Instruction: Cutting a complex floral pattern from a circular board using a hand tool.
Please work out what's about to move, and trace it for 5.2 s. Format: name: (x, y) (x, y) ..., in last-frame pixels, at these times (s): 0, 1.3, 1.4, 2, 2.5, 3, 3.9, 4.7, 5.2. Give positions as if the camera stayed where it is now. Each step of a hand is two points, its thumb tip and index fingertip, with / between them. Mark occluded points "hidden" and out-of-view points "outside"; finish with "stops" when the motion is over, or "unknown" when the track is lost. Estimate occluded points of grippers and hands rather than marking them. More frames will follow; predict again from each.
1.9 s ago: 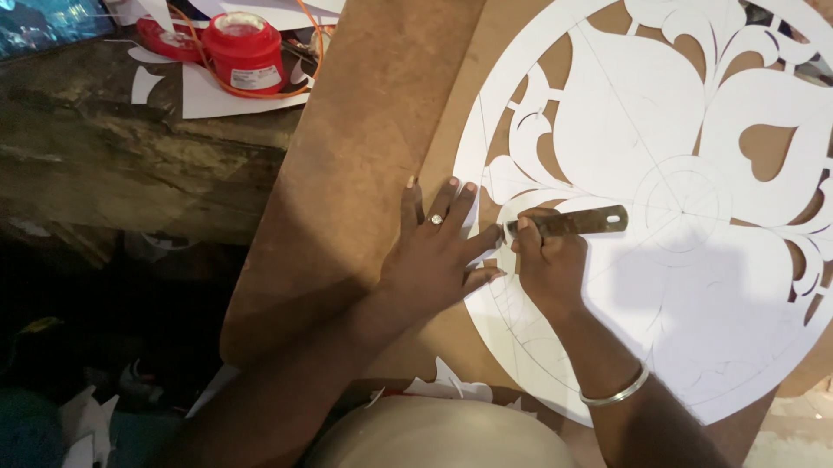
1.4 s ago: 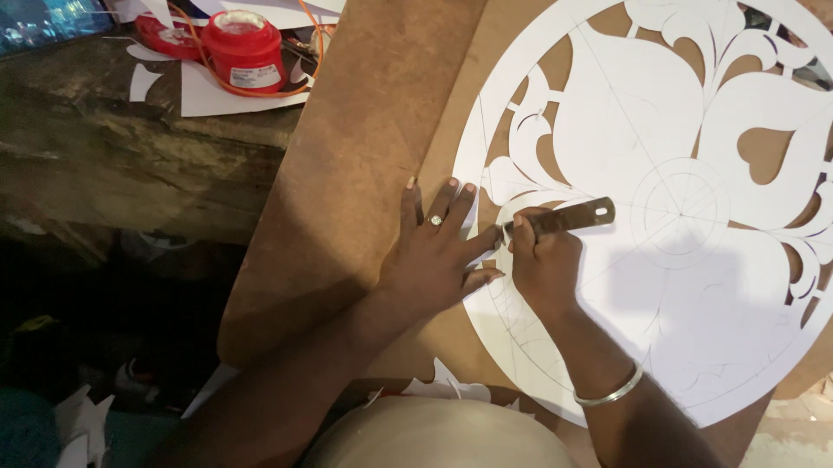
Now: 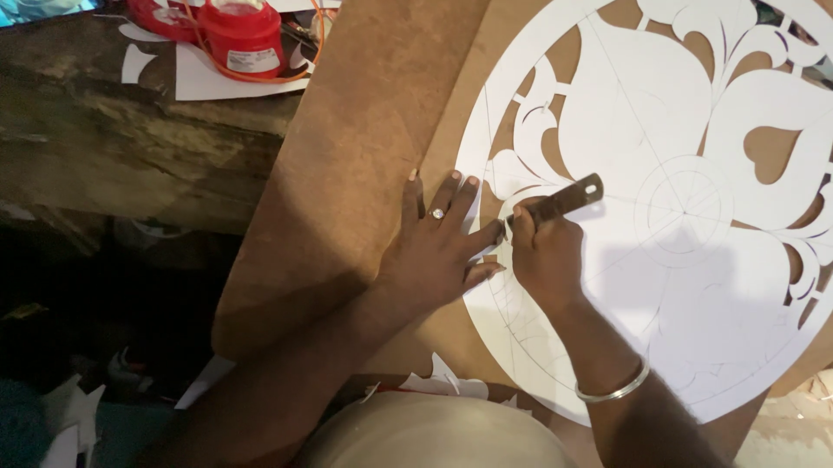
white circular floral cutout board: (672, 211) (672, 211) (672, 211) (681, 219) (673, 210) (637, 104) (571, 59) (487, 122) (487, 122)
flat metal cutting knife: (557, 204) (595, 238) (599, 242) (634, 275) (616, 277) (616, 216) (671, 244) (647, 264) (643, 263)
left hand: (496, 273)/(497, 223) (497, 273)/(498, 221) (498, 274)/(499, 226) (498, 283)/(501, 227) (485, 344)/(502, 295) (494, 332)/(501, 279) (521, 342)/(526, 289) (541, 314)/(552, 272) (543, 314)/(553, 273)
right hand: (522, 208)/(519, 213) (540, 231)/(536, 227) (545, 232)/(541, 228) (579, 259)/(579, 250) (570, 256)/(570, 248) (574, 192)/(573, 194) (629, 218)/(631, 210) (598, 257)/(585, 263) (597, 255)/(585, 260)

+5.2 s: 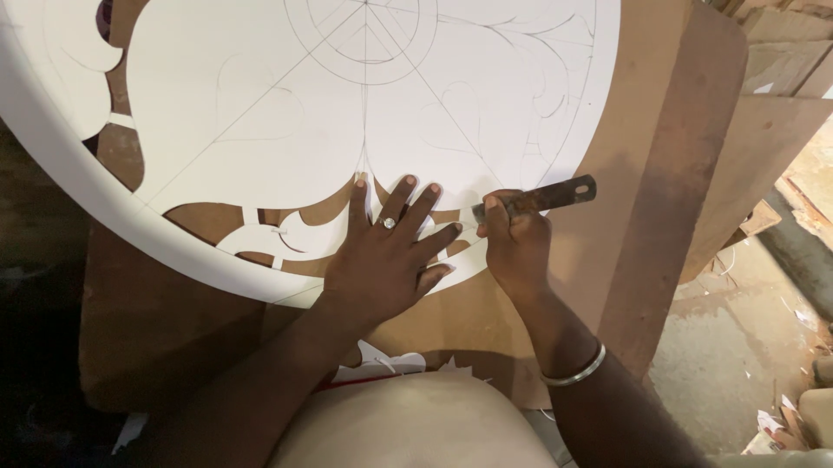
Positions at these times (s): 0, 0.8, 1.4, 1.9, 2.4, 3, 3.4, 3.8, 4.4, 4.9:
white circular floral cutout board: (354, 62) (354, 62) (354, 62) (354, 62) (406, 43) (377, 42) stops
flat metal cutting knife: (536, 200) (526, 188) (522, 194) (519, 198) (541, 203) (504, 172) (493, 167) (485, 156) (488, 157) (498, 166)
left hand: (447, 270)/(452, 226) (449, 266)/(451, 223) (448, 268)/(450, 223) (448, 268)/(450, 223) (422, 233)/(443, 179) (428, 197)/(428, 127) stops
right hand: (493, 199)/(484, 206) (485, 197)/(480, 203) (481, 205)/(476, 213) (479, 208)/(475, 216) (491, 204)/(485, 203) (454, 182)/(458, 183) (451, 180)/(454, 181) (444, 178)/(457, 181) (449, 183)/(453, 185) (456, 189)/(461, 187)

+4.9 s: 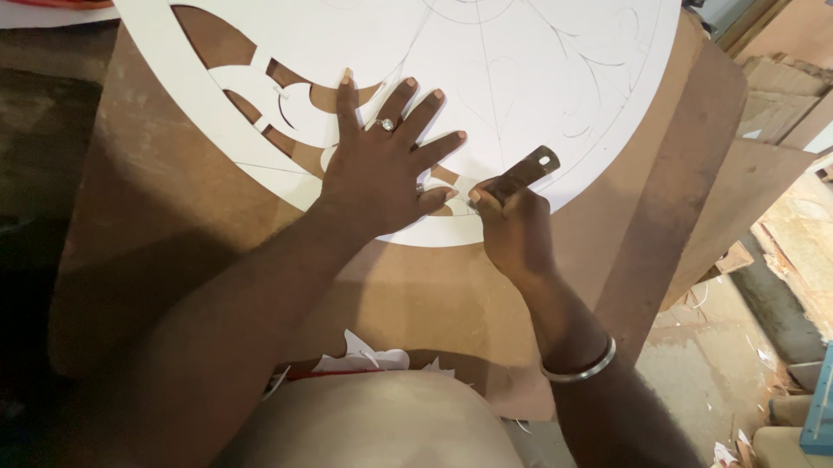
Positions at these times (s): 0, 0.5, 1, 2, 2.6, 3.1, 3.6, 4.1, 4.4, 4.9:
white circular floral cutout board: (433, 44) (433, 44) (433, 44) (433, 44) (433, 44) (433, 44) (478, 46) (472, 50) stops
flat metal cutting knife: (517, 177) (524, 187) (534, 192) (504, 162) (510, 167) (520, 184) (541, 169) (515, 153) stops
right hand: (475, 194)/(478, 193) (478, 200)/(477, 205) (485, 201)/(482, 203) (465, 178)/(472, 181) (466, 188)/(474, 195) (477, 200)/(478, 205) (490, 177)/(486, 184) (466, 170)/(470, 173) stops

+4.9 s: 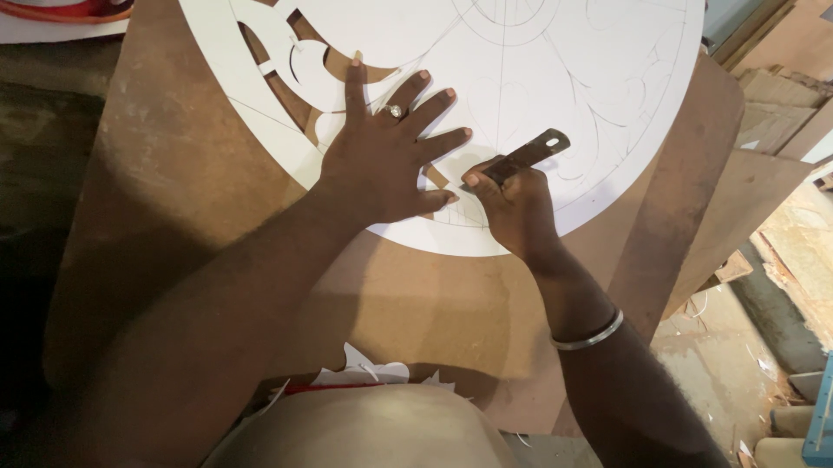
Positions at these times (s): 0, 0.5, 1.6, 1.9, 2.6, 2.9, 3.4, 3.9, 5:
flat metal cutting knife: (517, 160) (498, 155) (504, 163) (507, 165) (513, 166) (513, 165) (515, 167) (518, 167) (528, 179)
right hand: (466, 177)/(474, 182) (465, 177)/(469, 179) (471, 187)/(474, 189) (474, 187)/(476, 189) (480, 191)/(480, 191) (480, 190)/(479, 192) (479, 191)/(480, 193) (481, 192)/(485, 196) (487, 202)/(489, 209)

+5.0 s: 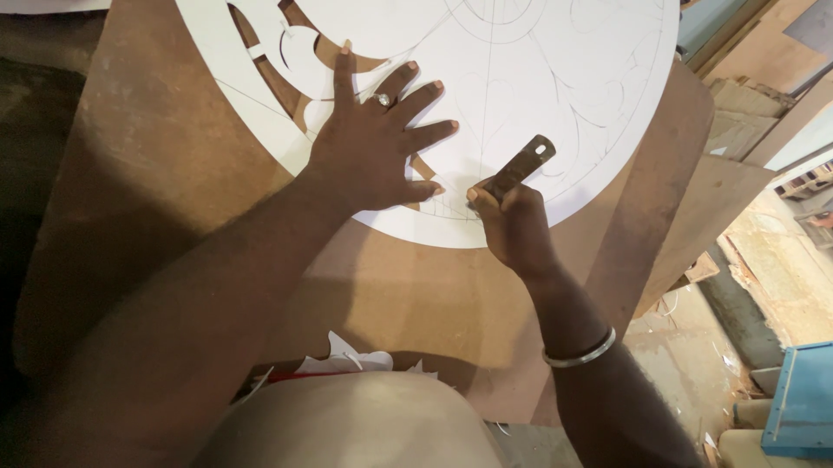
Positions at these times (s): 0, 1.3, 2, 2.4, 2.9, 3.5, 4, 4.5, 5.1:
white circular floral cutout board: (463, 55) (463, 55) (463, 55) (463, 55) (463, 55) (463, 55) outside (515, 44) (549, 137)
flat metal cutting knife: (513, 173) (519, 190) (503, 147) (496, 148) (488, 141) (523, 180) (508, 218) (451, 272) (430, 302)
left hand: (436, 193)/(448, 124) (435, 192)/(448, 121) (434, 192)/(447, 120) (434, 193)/(448, 122) (436, 187)/(452, 119) (438, 189)/(449, 120) (419, 192)/(438, 116) (397, 169)/(430, 89) (377, 207)/(371, 128)
right hand: (472, 194)/(474, 201) (478, 204)/(475, 216) (454, 169)/(454, 168) (455, 170)/(454, 172) (455, 173)/(463, 175) (476, 198)/(481, 201) (499, 179)/(497, 159) (448, 229)/(450, 204) (424, 252)/(425, 227)

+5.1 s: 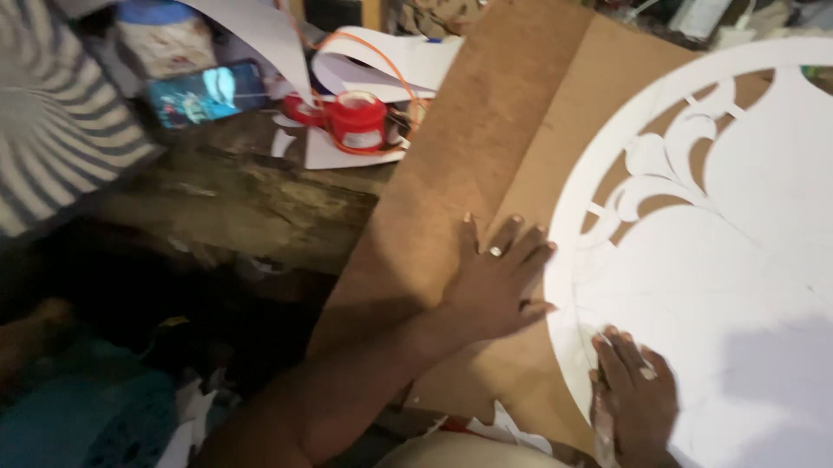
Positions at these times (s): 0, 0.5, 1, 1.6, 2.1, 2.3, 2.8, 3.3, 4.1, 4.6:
white circular floral cutout board: (742, 260) (769, 325) stops
flat metal cutting knife: (603, 419) (664, 405) (648, 275) (644, 273) (645, 273) (642, 264) (632, 256) (626, 264) (621, 277) (617, 286)
left hand: (550, 312)/(548, 247) (541, 331)/(545, 268) (543, 339)/(548, 274) (542, 339)/(547, 275) (542, 338)/(547, 275) (542, 338)/(547, 274) (541, 335)/(546, 273) stops
right hand: (597, 364)/(598, 338) (610, 350)/(603, 328) (601, 267)/(591, 275) (598, 265)/(590, 276) (599, 265)/(592, 269) (600, 262)/(593, 267) (593, 260)/(589, 266) (587, 268)/(582, 275) (581, 281)/(576, 289) (576, 292)/(574, 296)

